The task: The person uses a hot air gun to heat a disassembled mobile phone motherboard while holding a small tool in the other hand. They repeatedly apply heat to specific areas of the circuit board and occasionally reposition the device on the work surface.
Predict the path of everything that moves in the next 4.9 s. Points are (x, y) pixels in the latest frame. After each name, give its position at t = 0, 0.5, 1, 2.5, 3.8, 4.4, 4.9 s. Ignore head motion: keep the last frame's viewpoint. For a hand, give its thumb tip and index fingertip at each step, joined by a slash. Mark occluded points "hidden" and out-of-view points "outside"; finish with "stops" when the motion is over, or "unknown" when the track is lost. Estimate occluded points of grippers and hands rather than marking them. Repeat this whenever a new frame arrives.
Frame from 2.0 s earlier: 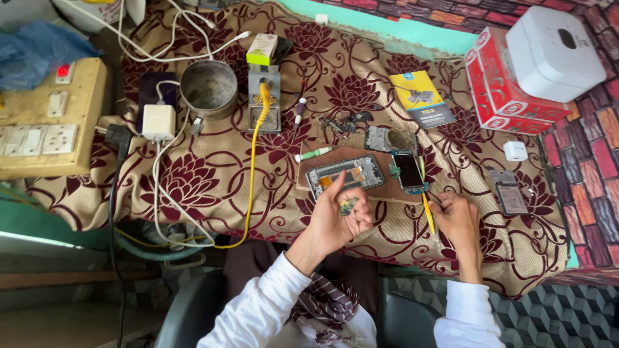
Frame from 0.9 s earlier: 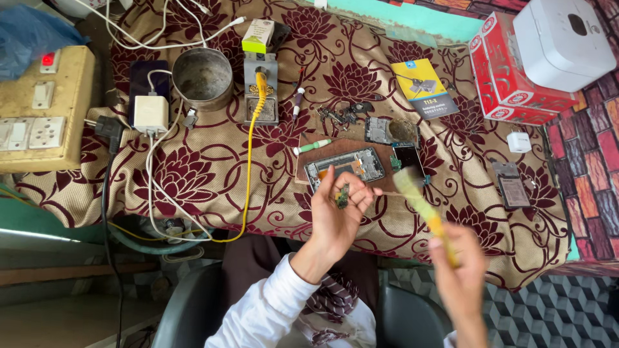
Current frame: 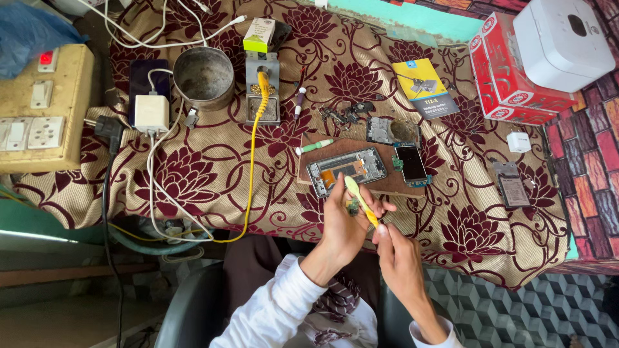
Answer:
yellow and green toothbrush: (368, 211) (363, 217) (373, 216) (352, 216) (350, 218) (354, 229) (351, 226)
small green circuit board: (352, 206) (347, 206) (336, 193) hidden (335, 199) (321, 191) (315, 186)
left hand: (335, 172)/(363, 203) (333, 171)/(356, 200) (327, 165)/(349, 169) (317, 154)/(343, 191) (329, 163)/(343, 202) (310, 159)/(322, 188) (309, 153)/(320, 187)
right hand: (380, 232)/(378, 244) (377, 237)/(377, 249) (388, 233)/(385, 245) (367, 233)/(364, 248) (365, 234)/(364, 246) (370, 246)/(372, 256) (366, 241)/(366, 250)

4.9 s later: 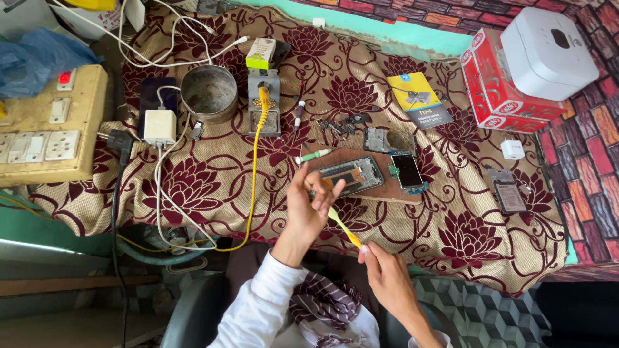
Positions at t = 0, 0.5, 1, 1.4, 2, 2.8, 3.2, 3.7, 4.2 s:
yellow and green toothbrush: (348, 234) (345, 229) (342, 233) (346, 225) (357, 202) (351, 224) (342, 235) (341, 232) (336, 233)
small green circuit board: (312, 195) (316, 204) (320, 213) (320, 211) (337, 212) (325, 207) (328, 216) (325, 211) (327, 223)
left hand: (306, 164)/(318, 196) (318, 171)/(336, 201) (314, 172)/(333, 206) (306, 172)/(339, 198) (316, 173)/(355, 174) (314, 165)/(357, 169) (323, 171)/(361, 196) (322, 171)/(354, 201) (324, 180)/(352, 213)
right hand: (364, 248)/(364, 258) (359, 243)/(359, 255) (357, 247)/(358, 257) (362, 239)/(358, 254) (341, 218)/(348, 216) (363, 243)/(360, 228) (350, 259)/(348, 238) (350, 257)/(344, 236) (346, 262)/(341, 240)

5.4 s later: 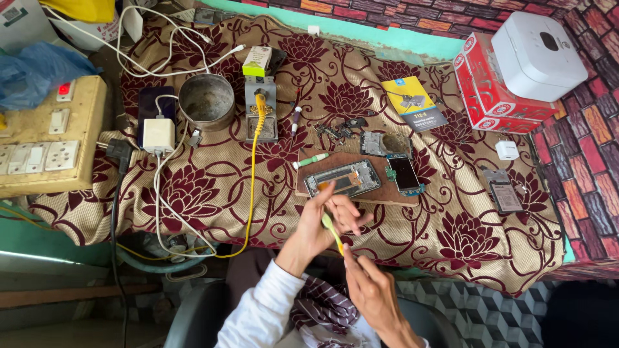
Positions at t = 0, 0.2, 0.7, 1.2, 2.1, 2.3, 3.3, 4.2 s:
yellow and green toothbrush: (339, 242) (343, 234) (340, 231) (337, 235) (332, 242) (338, 237) (339, 233) (341, 227)
left hand: (325, 178)/(347, 211) (328, 184)/(351, 218) (329, 182)/(350, 215) (324, 184)/(342, 213) (316, 173)/(333, 198) (326, 181)/(348, 211) stops
right hand: (348, 269)/(344, 246) (350, 261)/(346, 240) (350, 258)/(345, 236) (349, 262)/(344, 241) (346, 268)/(339, 244) (347, 260)/(343, 239) (348, 258)/(344, 237) (349, 252)/(345, 233)

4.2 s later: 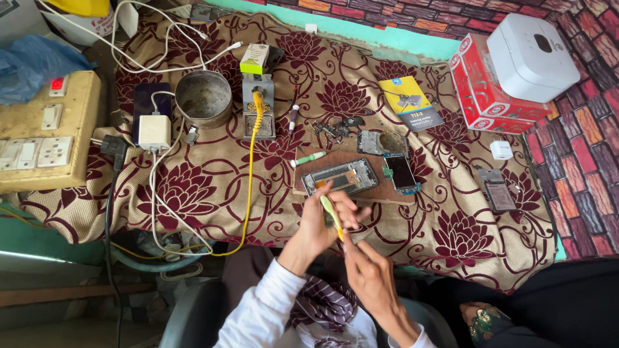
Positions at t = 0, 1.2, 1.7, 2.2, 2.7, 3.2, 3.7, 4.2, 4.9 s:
yellow and green toothbrush: (339, 226) (334, 233) (339, 223) (352, 207) (384, 194) (439, 171) (414, 167) (423, 168) (350, 221)
small green circuit board: (329, 217) hidden (328, 214) (342, 211) (370, 205) hidden hidden hidden (439, 185)
blue phone motherboard with small screen: (400, 174) (400, 174) (400, 174) (400, 174) (400, 174) (400, 174) (397, 172) (401, 171) (347, 173)
left hand: (327, 179)/(346, 206) (321, 172)/(342, 198) (324, 174)/(348, 199) (333, 178)/(359, 174) (340, 178)/(363, 177) (328, 181)/(340, 179) (317, 178)/(329, 180) (317, 180)/(328, 180) (321, 182)/(318, 171)
right hand: (347, 251)/(343, 233) (344, 257)/(340, 236) (348, 247)/(345, 227) (351, 220)/(353, 211) (371, 214)/(379, 211) (425, 180)/(431, 181) (400, 181)/(412, 179) (403, 180)/(417, 181) (362, 190)/(365, 195)

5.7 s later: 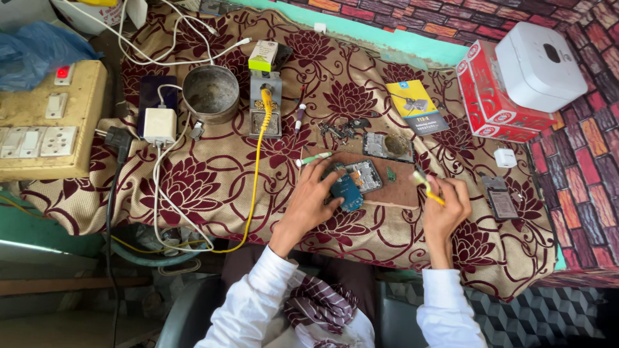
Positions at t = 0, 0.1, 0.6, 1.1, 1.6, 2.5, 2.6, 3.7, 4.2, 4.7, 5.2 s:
yellow and green toothbrush: (432, 195) (435, 190) (390, 199) (431, 168) (362, 136) (356, 152) (356, 151) (433, 174) (432, 184) stops
blue phone motherboard with small screen: (346, 190) (349, 192) (359, 190) (369, 179) (349, 181) (346, 181) (346, 180) (346, 180) (346, 180) (344, 178) (346, 171)
small green screwdriver: (314, 159) (314, 159) (314, 159) (314, 159) (314, 159) (314, 159) (314, 159) (339, 138) (325, 148) (316, 155) (311, 155)
left hand: (340, 201)/(342, 169) (345, 204)/(348, 169) (358, 210)/(347, 169) (347, 204)/(343, 168) (334, 214)/(323, 170) (326, 197)/(338, 169) (327, 199)/(337, 170) (321, 150)/(328, 137) (315, 128)/(323, 144) (307, 130)/(313, 152) (303, 129)/(310, 153)
right hand: (431, 179)/(436, 176) (428, 178)/(435, 176) (372, 203)/(378, 200) (394, 180)/(394, 170) (353, 159)/(349, 156) (353, 174)/(353, 159) (352, 172)/(353, 159) (428, 188)/(428, 184) (354, 190)/(371, 176) (340, 188)/(361, 163) (347, 182)/(363, 161)

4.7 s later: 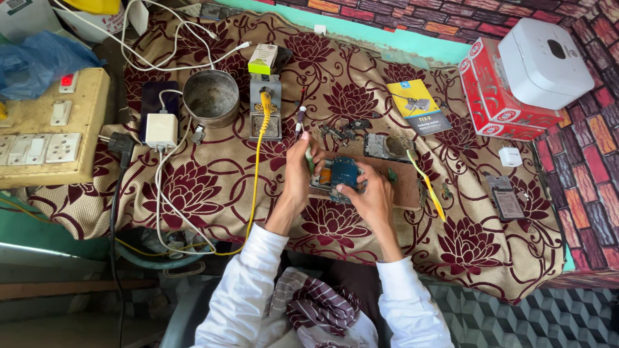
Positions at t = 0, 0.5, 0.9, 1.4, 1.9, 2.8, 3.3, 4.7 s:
small green screwdriver: (309, 158) (305, 158) (297, 184) (217, 240) (184, 264) (147, 274) hidden hidden
yellow soldering iron: (266, 102) (266, 102) (266, 102) (265, 100) (270, 108) (332, 146) (427, 187) (420, 192)
left hand: (304, 132)/(310, 154) (299, 132)/(307, 155) (278, 171)/(302, 196) (168, 259)/(235, 244) (126, 310)/(210, 259) (70, 319)/(172, 277) (328, 117)/(331, 148) (354, 147)/(344, 167)
right hand: (339, 189)/(360, 164) (347, 183)/(362, 162) (344, 151)/(341, 140) (273, 119)/(264, 99) (270, 110)/(269, 100) (342, 144)/(346, 142) (445, 179)/(438, 181) (432, 185)/(432, 188)

